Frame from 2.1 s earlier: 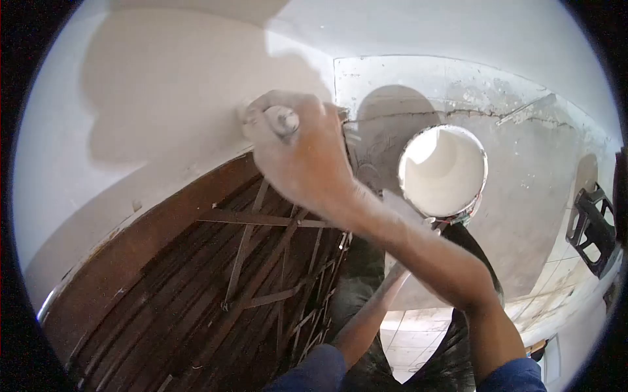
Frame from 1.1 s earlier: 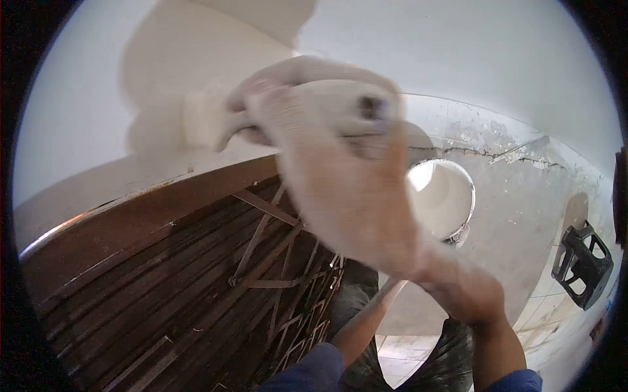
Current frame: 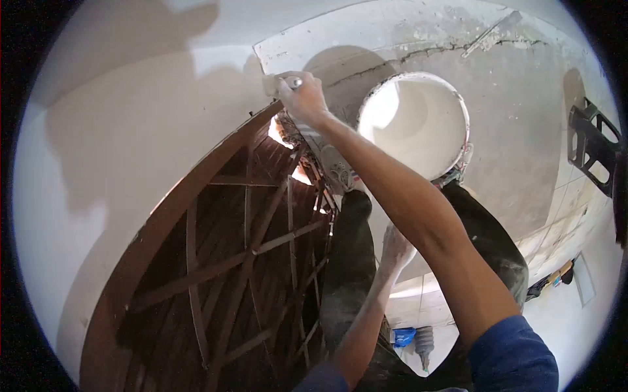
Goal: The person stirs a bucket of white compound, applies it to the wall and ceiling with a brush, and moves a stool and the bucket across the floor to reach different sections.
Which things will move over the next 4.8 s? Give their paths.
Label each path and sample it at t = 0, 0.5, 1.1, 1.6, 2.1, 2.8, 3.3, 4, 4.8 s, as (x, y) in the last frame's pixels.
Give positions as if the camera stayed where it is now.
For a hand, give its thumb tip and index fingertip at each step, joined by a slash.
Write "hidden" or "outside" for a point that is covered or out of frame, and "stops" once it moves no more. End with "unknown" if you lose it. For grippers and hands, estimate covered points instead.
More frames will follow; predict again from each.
paint-covered flat brush: (280, 84) (280, 86) (263, 92) (223, 119) (209, 124) (160, 159) (101, 189) hidden hidden
left hand: (418, 230)/(416, 220) (413, 232)/(408, 220) (416, 228)/(410, 213) (419, 229)/(412, 215) (422, 218)/(411, 202) (428, 205)/(417, 191) (434, 191)/(423, 178) (431, 190)/(417, 175) (431, 183)/(418, 167)
right hand: (278, 79)/(277, 79) (279, 80)/(274, 83) (270, 89)/(260, 93) (225, 117)/(217, 122) (211, 128)/(204, 131) (162, 168)/(152, 163) (117, 217)/(111, 208) unknown

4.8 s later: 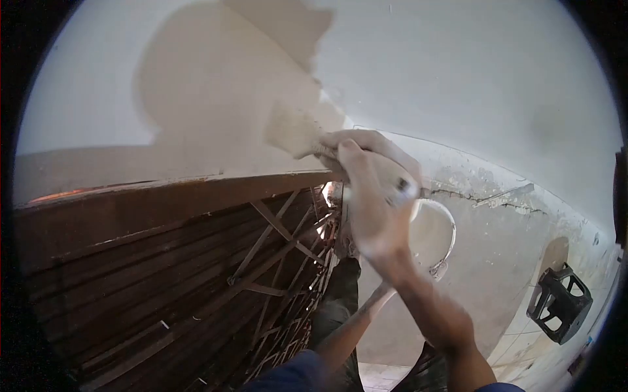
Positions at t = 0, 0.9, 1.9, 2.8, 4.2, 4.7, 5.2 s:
paint-covered flat brush: (322, 145) (238, 144) (364, 154) (353, 156) (372, 138) (413, 174) (424, 230)
left hand: (415, 265)/(410, 254) (416, 263)/(411, 253) (405, 272)/(401, 262) (409, 269)/(405, 260) (389, 282)/(388, 273) (396, 275)/(393, 269) (393, 274)/(380, 261)
right hand: (341, 145)/(322, 150) (238, 129)/(229, 140) (364, 152)/(360, 149) (352, 164)/(356, 159) (370, 139)/(369, 136) (415, 181)/(415, 173) (427, 231)/(424, 228)

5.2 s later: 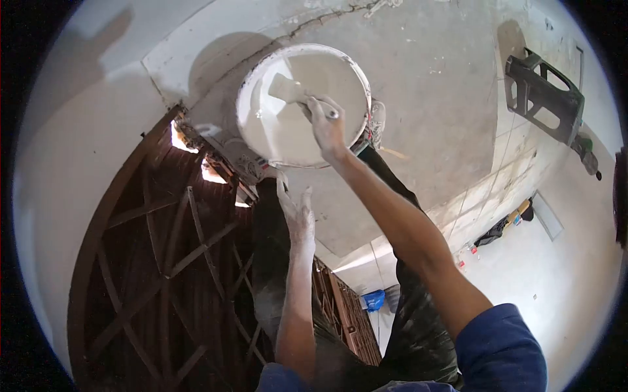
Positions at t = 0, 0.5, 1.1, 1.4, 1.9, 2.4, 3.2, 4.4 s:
paint-covered flat brush: (304, 97) (287, 89) (319, 102) (319, 110) (338, 105) (329, 99) (346, 96) hidden
left hand: (306, 190)/(281, 180) (312, 193)/(293, 179) (320, 187)/(315, 174) (320, 182)/(319, 169) (324, 178)/(328, 169) (326, 177)/(323, 168) (290, 251)/(277, 231) (257, 345)/(241, 320)
right hand: (309, 97)/(303, 94) (289, 90)/(286, 88) (322, 103)/(317, 104) (313, 123)/(311, 115) (337, 107)/(336, 102) (320, 101)/(322, 94) (387, 104)/(363, 100) unknown

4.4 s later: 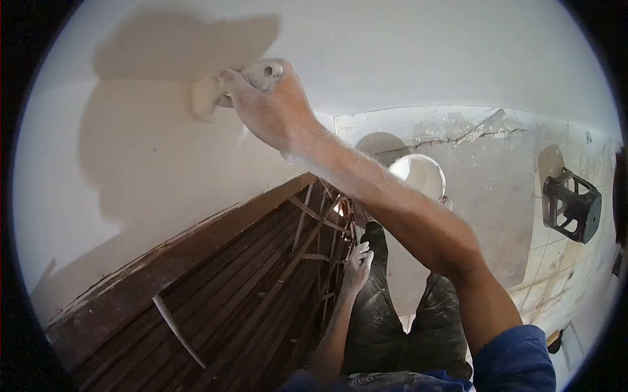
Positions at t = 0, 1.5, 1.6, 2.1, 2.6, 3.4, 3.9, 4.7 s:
paint-covered flat brush: (228, 90) (464, 116) (486, 139) (415, 156) (282, 95) (230, 91) (264, 92) (268, 84)
left hand: (370, 253)/(366, 243) (338, 321)/(328, 298) (329, 330)/(316, 305) outside outside unknown
right hand: (230, 74)/(232, 87) (469, 138)/(461, 122) (492, 141)/(477, 126) (462, 159)/(432, 149) (280, 94)/(290, 93) (227, 88)/(233, 87) (256, 84)/(277, 82) (271, 79)/(279, 80)

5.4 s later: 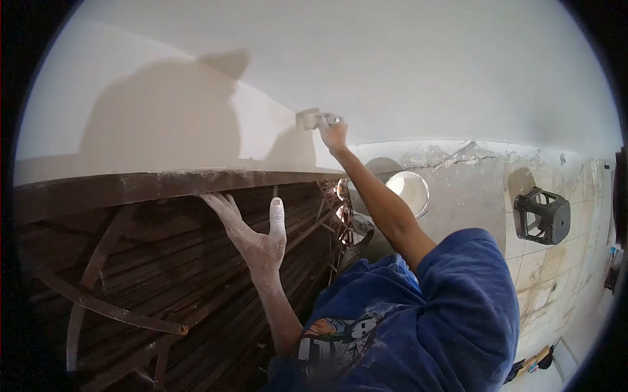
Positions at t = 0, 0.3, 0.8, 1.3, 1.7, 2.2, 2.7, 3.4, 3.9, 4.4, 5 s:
paint-covered flat brush: (318, 120) (295, 110) (311, 123) (315, 110) (294, 107) (309, 114) (347, 116) (508, 252) (571, 274) (565, 263) (558, 248)
left hand: (277, 199)/(200, 190) (274, 202)/(199, 190) (276, 203)/(204, 190) (277, 202)/(203, 188) (277, 205)/(203, 190) (280, 203)/(207, 188) (351, 262)/(339, 237) (434, 254)/(435, 248) (549, 253)/(549, 248) (561, 218)/(560, 216) (560, 213)/(554, 207)
right hand: (321, 115)/(323, 116) (292, 102)/(294, 106) (311, 120)/(320, 120) (315, 106)/(317, 107) (291, 102)/(295, 102) (310, 110)/(315, 111) (360, 115)/(350, 108) (517, 260)/(511, 253) (574, 273)/(572, 271) (566, 258)/(564, 259) (564, 235)/(559, 235)

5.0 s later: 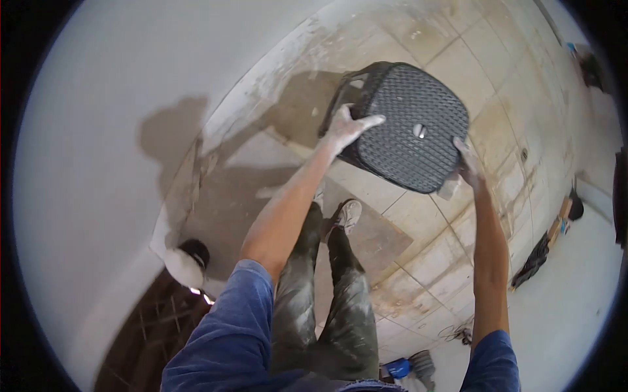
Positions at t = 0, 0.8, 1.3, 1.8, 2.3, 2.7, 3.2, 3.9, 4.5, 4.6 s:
paint-covered flat brush: (454, 176) (253, 250) (231, 263) (198, 244) (181, 233) (160, 249) (124, 305) (197, 305) (184, 312) (175, 314)
bucket of white compound: (186, 264) (186, 264) (186, 264) (186, 264) (189, 260) (175, 274) (140, 323) (196, 301) (176, 297) (165, 297)
black plastic stool: (402, 125) (260, 240) (235, 242) (240, 241) (240, 241) (240, 241) (225, 249) (204, 260) (194, 249) (188, 252)
left hand: (382, 120)/(363, 111) (224, 301)/(220, 286) (203, 293)/(199, 280) (203, 293)/(209, 287) (187, 283)/(193, 277) (177, 294)/(182, 288) (148, 341)/(145, 333) (179, 300)/(185, 290) (172, 267)/(186, 263) (163, 263)/(176, 260)
right hand: (456, 138)/(446, 139) (232, 260)/(232, 228) (210, 259)/(219, 240) (177, 275)/(162, 257) (184, 240)/(183, 231) (162, 256)/(162, 246) (127, 310)/(126, 299) (189, 294)/(191, 288) (172, 296)/(175, 291) (162, 299)/(166, 295)

